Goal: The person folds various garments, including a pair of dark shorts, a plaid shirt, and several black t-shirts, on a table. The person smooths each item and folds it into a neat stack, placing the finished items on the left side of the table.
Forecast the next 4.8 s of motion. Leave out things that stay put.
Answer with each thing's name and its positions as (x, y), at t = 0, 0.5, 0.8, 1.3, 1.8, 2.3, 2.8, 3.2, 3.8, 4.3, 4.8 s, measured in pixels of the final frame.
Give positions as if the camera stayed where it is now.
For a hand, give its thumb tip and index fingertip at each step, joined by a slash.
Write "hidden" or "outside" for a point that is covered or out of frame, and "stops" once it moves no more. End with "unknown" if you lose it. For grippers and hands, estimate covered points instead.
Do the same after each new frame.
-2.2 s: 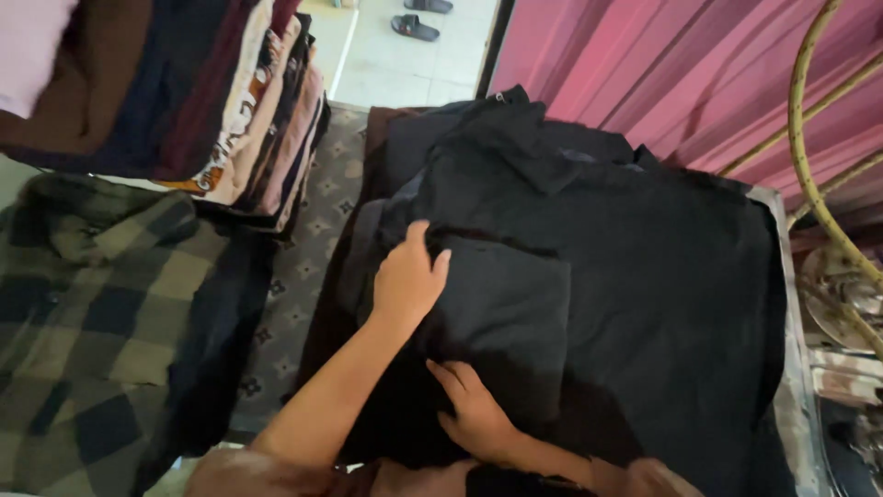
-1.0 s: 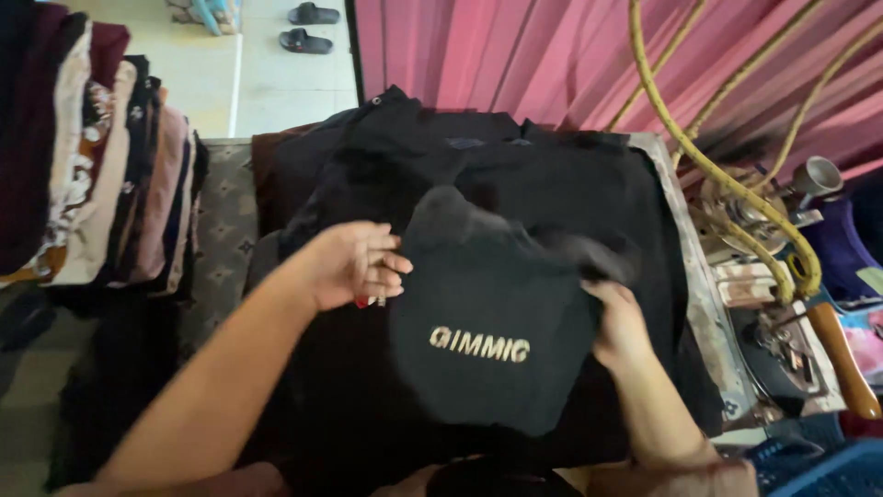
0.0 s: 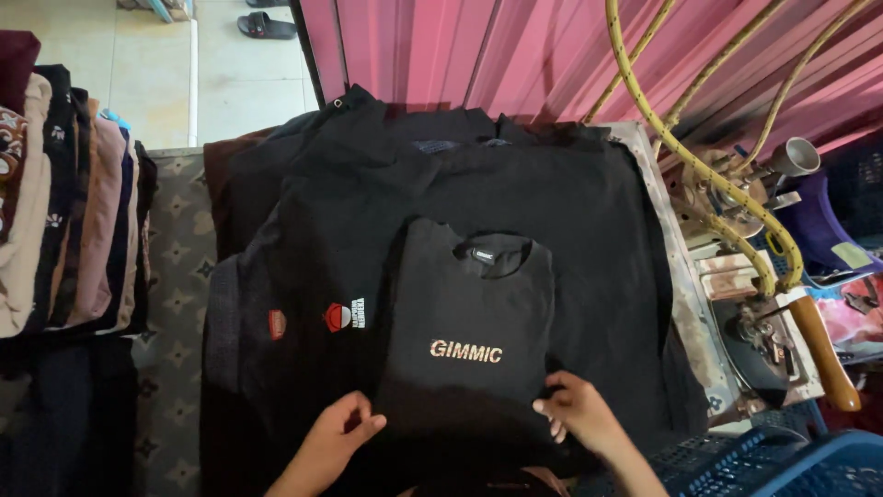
black GIMMIC t-shirt: (466, 345) (466, 351) (467, 349) (465, 335) (467, 337) (465, 332) (392, 396) outside outside outside outside
left hand: (382, 413)/(370, 420) (418, 257)/(415, 260) (423, 249)/(397, 255) (402, 266)/(391, 270) (454, 281)/(449, 242) (405, 321)/(377, 312) (279, 394)/(279, 403) outside outside outside outside
right hand: (539, 396)/(543, 389) (532, 260)/(541, 262) (561, 249)/(555, 256) (546, 253)/(550, 265) (479, 309)/(492, 270) (522, 332)/(541, 320) (447, 343)/(439, 340) outside/(9, 477) (101, 403)/(110, 410) outside outside

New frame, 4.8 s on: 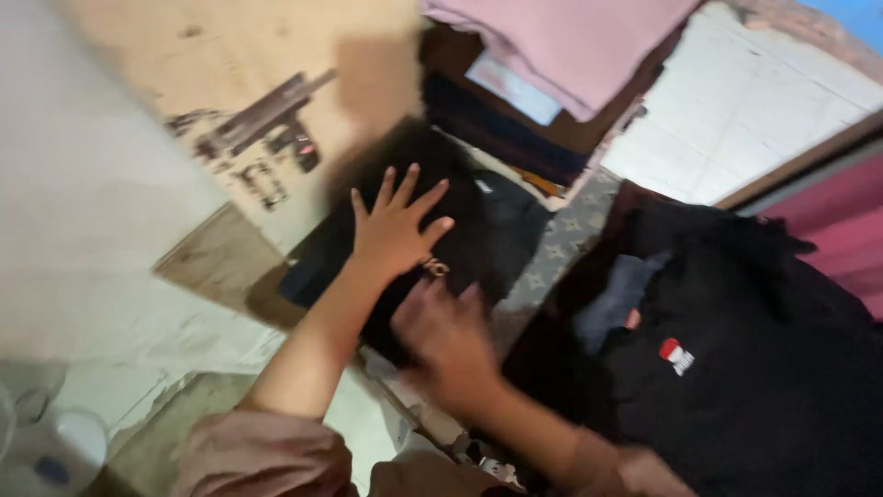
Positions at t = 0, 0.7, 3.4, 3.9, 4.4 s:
black Hilang t-shirt with red tag: (766, 380) (766, 380) (774, 414) (787, 448) (772, 449)
left hand: (442, 225)/(436, 183) (579, 445)/(562, 423) (626, 357)/(615, 320) (589, 353)/(574, 347) (582, 346)/(565, 334)
right hand: (407, 374)/(402, 322) outside outside outside outside

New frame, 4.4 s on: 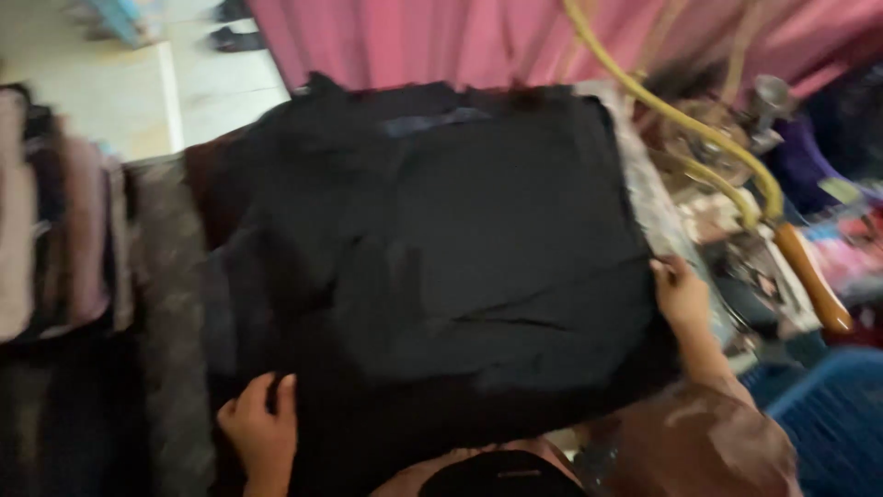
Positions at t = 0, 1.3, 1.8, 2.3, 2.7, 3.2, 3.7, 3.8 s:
black Hilang t-shirt with red tag: (462, 283) (451, 293) (447, 302) (429, 294) (442, 301) (426, 299) (439, 296) (437, 297)
left hand: (286, 376)/(272, 377) (292, 452)/(281, 451) (280, 406)/(251, 402) (214, 369)/(206, 363) (289, 279)/(262, 258) (282, 246)/(253, 225) (270, 325)/(279, 330) (267, 325)/(276, 329)
right hand: (656, 263)/(664, 260) (430, 344)/(432, 331) (596, 314)/(607, 277) (629, 263)/(632, 239) (510, 194)/(494, 162) (502, 186)/(491, 159) (577, 230)/(573, 223) (583, 230)/(578, 222)

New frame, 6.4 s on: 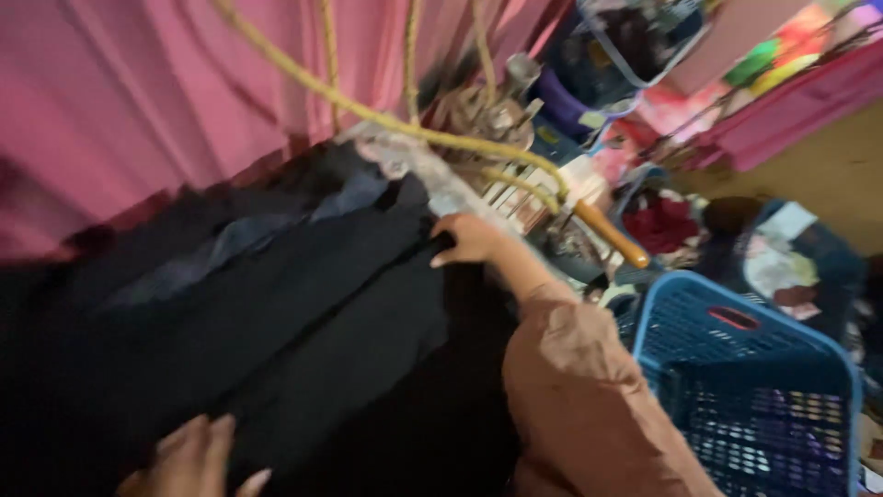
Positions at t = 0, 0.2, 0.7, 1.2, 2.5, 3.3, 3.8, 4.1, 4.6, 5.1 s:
black Hilang t-shirt with red tag: (269, 366) (267, 367) (272, 370) (270, 395) outside outside outside outside outside outside
left hand: (270, 490)/(247, 454) (269, 458)/(260, 433) (362, 480)/(350, 420) outside/(368, 449) (296, 415)/(291, 384) outside (148, 475)/(117, 468) outside outside outside
right hand: (435, 268)/(433, 237) (456, 253)/(461, 234) (460, 280)/(471, 268) (457, 300)/(459, 276) (362, 421)/(362, 412) outside outside outside (387, 408)/(383, 404) (394, 479)/(397, 451)

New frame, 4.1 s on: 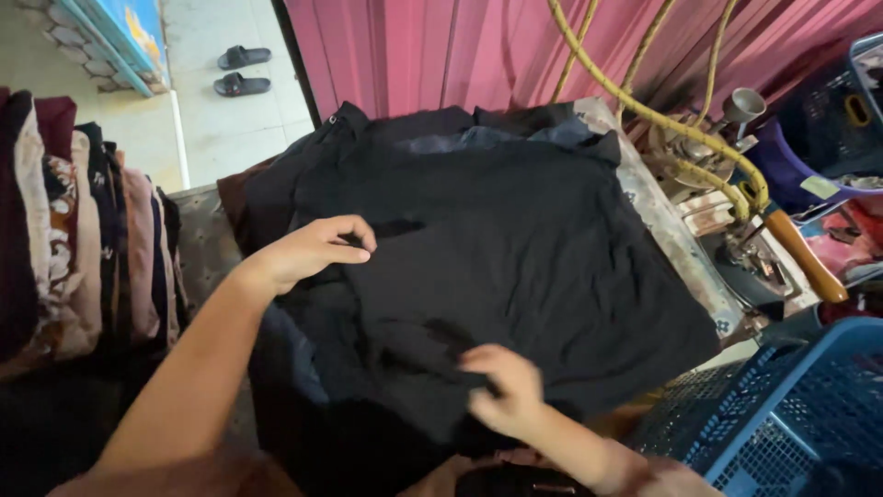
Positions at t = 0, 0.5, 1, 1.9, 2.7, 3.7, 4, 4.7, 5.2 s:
black Hilang t-shirt with red tag: (428, 311) (445, 314) (441, 314) (450, 301) outside outside outside outside outside
black t-shirt with small white mark: (566, 262) (566, 262) (566, 262) (566, 262) (566, 262) (566, 262) (566, 262) (566, 262) (473, 308)
left hand: (365, 259)/(370, 249) (366, 310)/(359, 302) (381, 351)/(358, 356) (395, 279)/(351, 258) outside outside outside (30, 493)/(7, 488) (341, 445)/(314, 451)
right hand: (472, 385)/(469, 367) (542, 309)/(535, 308) (522, 364)/(528, 350) (508, 271)/(520, 275) (262, 345)/(229, 335) (74, 460)/(68, 463) (117, 460)/(113, 451) (521, 428)/(508, 396) (559, 441)/(526, 399)

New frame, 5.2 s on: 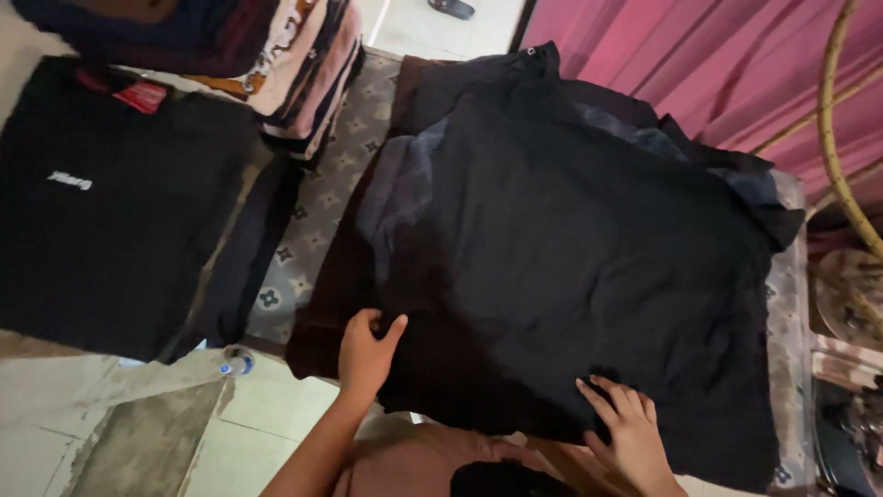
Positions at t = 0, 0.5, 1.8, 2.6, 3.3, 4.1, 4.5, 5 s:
black t-shirt with small white mark: (579, 269) (574, 280) (585, 251) (551, 265) (588, 282) (576, 287) (572, 284) (545, 283)
left hand: (400, 320)/(375, 313) (408, 370)/(406, 356) (411, 299)/(395, 282) (363, 317)/(350, 311) (384, 330)/(376, 305) (372, 322)/(363, 309) (375, 282)/(360, 266) (402, 183)/(393, 171)
right hand: (586, 433)/(577, 380) (661, 433)/(653, 399) (763, 382)/(750, 381) (789, 387)/(785, 403) (484, 260)/(497, 226) (562, 373)/(533, 362) (615, 367)/(614, 349) (742, 232)/(759, 202)

